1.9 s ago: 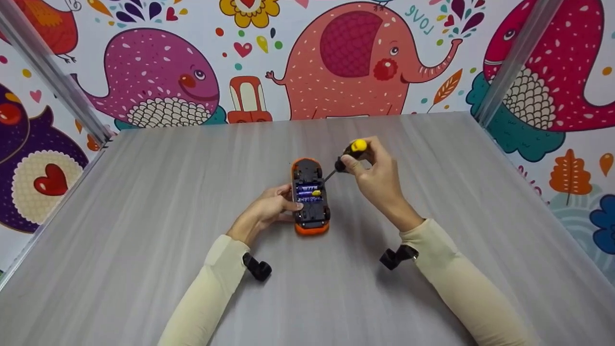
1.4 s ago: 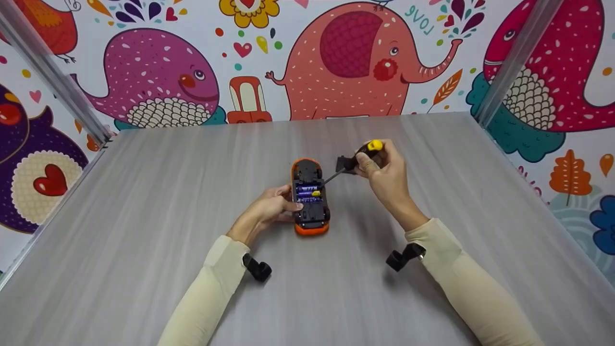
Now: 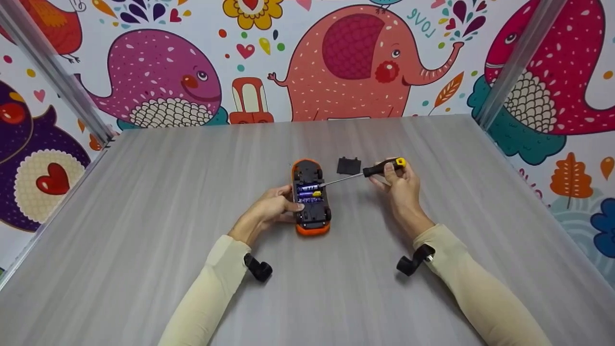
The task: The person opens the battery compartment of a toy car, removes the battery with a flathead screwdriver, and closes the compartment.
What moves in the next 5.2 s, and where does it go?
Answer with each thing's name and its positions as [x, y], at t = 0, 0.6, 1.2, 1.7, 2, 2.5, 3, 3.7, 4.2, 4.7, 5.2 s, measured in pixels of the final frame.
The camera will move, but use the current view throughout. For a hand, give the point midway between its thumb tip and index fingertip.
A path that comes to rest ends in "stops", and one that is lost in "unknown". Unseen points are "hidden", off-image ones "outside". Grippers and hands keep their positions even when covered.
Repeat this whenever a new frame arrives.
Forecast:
right hand: [385, 167] [385, 163] [386, 158] [377, 160] [373, 161] [362, 166] [365, 164] [369, 162] [384, 164] [387, 168] [387, 175]

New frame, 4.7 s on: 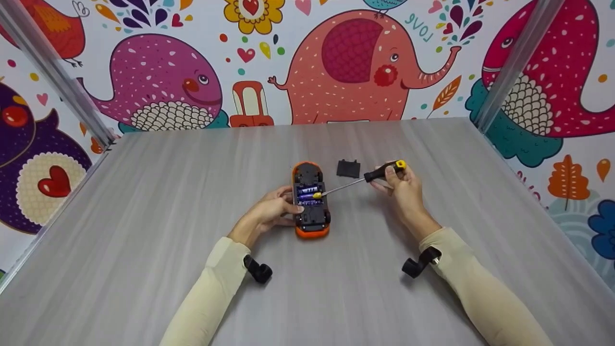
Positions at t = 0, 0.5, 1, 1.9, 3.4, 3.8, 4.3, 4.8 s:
black and yellow screwdriver: [368, 178] [368, 181] [368, 181] [364, 177] [352, 182] [360, 179] [366, 180] [368, 184]
right hand: [386, 171] [386, 177] [387, 176] [378, 167] [358, 176] [371, 170] [382, 172] [386, 178]

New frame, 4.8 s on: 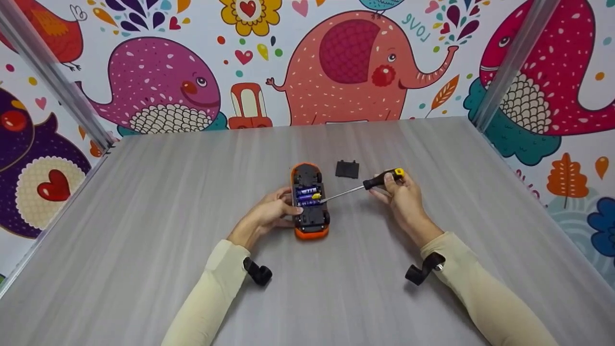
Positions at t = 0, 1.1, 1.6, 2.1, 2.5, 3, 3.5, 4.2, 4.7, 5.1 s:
black and yellow screwdriver: [367, 185] [367, 181] [374, 175] [391, 163] [407, 161] [422, 158] [431, 157] [418, 163] [410, 169] [408, 170]
right hand: [384, 178] [384, 173] [392, 166] [410, 154] [426, 152] [444, 152] [448, 155] [430, 172] [421, 182] [417, 183]

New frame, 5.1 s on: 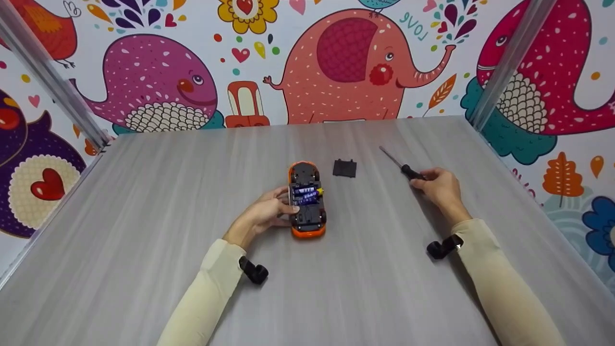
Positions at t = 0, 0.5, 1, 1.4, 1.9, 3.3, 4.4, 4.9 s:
orange toy car: [307, 199] [307, 199] [307, 199] [307, 200] [306, 202] [321, 190] [317, 199] [317, 200]
right hand: [415, 182] [414, 178] [390, 174] [370, 182] [337, 172] [347, 175] [347, 193] [349, 196]

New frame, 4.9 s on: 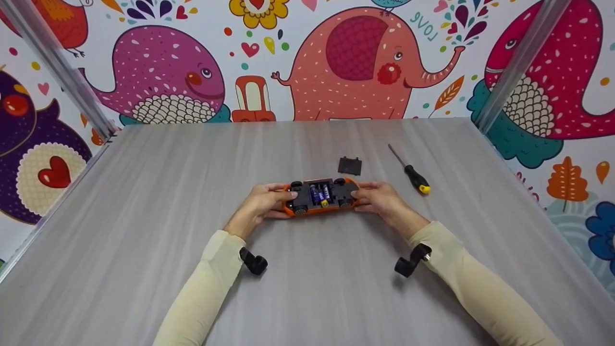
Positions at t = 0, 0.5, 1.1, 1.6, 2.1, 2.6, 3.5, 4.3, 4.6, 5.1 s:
purple battery with yellow end: [323, 197] [323, 197] [323, 197] [324, 197] [322, 194] [326, 190] [380, 158] [383, 178] [383, 180] [383, 184]
right hand: [353, 194] [345, 197] [323, 207] [320, 209] [318, 199] [325, 181] [380, 150] [380, 171] [380, 178] [379, 184]

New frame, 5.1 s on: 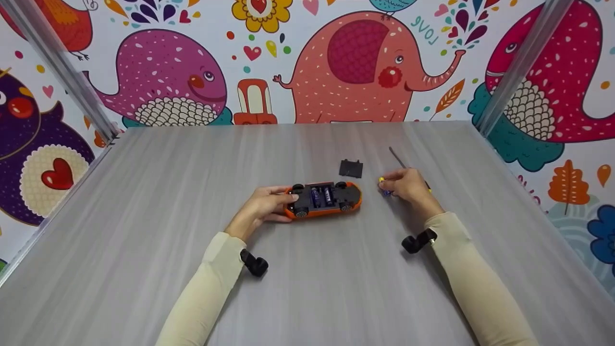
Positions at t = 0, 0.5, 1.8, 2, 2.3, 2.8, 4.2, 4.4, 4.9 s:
right hand: [380, 186] [381, 185] [323, 186] [315, 191] [312, 196] [313, 201] [311, 202] stops

